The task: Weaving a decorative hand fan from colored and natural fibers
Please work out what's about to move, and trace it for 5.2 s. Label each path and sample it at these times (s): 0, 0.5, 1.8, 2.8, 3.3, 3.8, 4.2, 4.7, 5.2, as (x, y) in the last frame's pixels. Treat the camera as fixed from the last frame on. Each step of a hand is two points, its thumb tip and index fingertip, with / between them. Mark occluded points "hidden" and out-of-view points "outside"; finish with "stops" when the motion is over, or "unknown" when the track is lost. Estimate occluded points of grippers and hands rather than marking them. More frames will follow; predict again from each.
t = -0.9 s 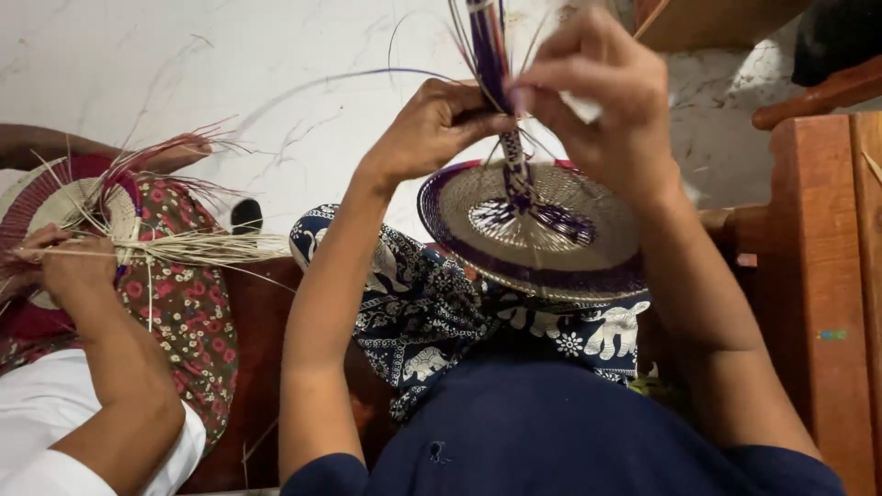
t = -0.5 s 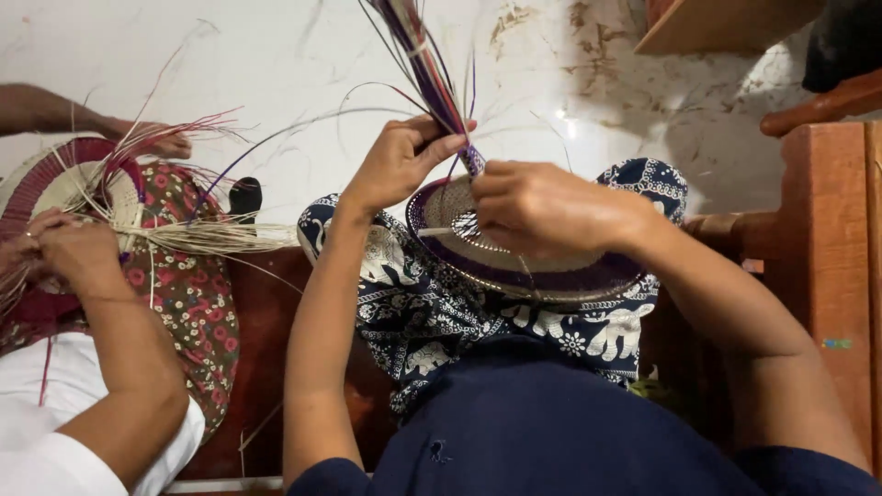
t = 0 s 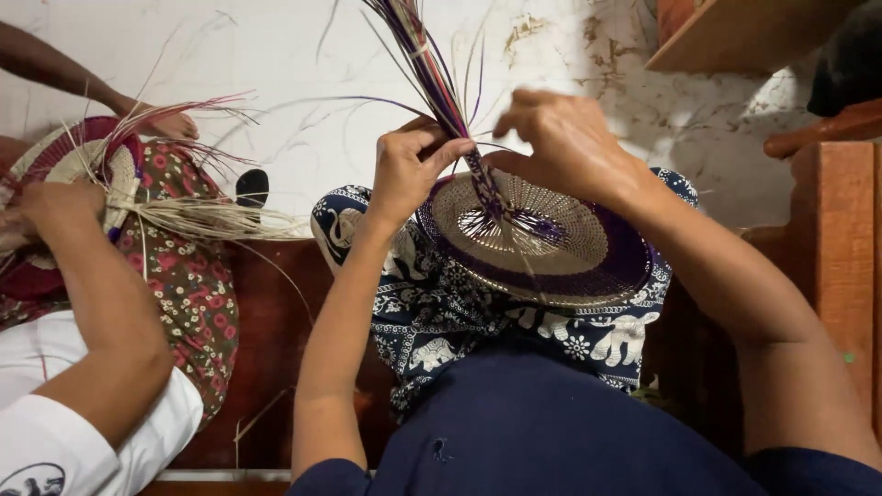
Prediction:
purple and natural woven fan: (515, 223) (507, 225) (463, 228) (522, 240) (526, 238) (532, 235) (528, 230) stops
left hand: (469, 147)/(429, 177) (450, 148)/(443, 161) (443, 147)/(407, 172) (494, 159)/(499, 157) (485, 135)/(452, 173) (506, 153)/(469, 181) (501, 136)/(489, 153) (496, 149)/(499, 136) (497, 151)/(496, 158)
right hand: (486, 160)/(499, 140) (476, 118)/(487, 141) (457, 127)/(468, 146) (506, 79)/(512, 94) (487, 219)/(483, 213) (539, 69)/(511, 103) (519, 85)/(524, 97) (518, 82)/(513, 82) (514, 118)/(512, 120)

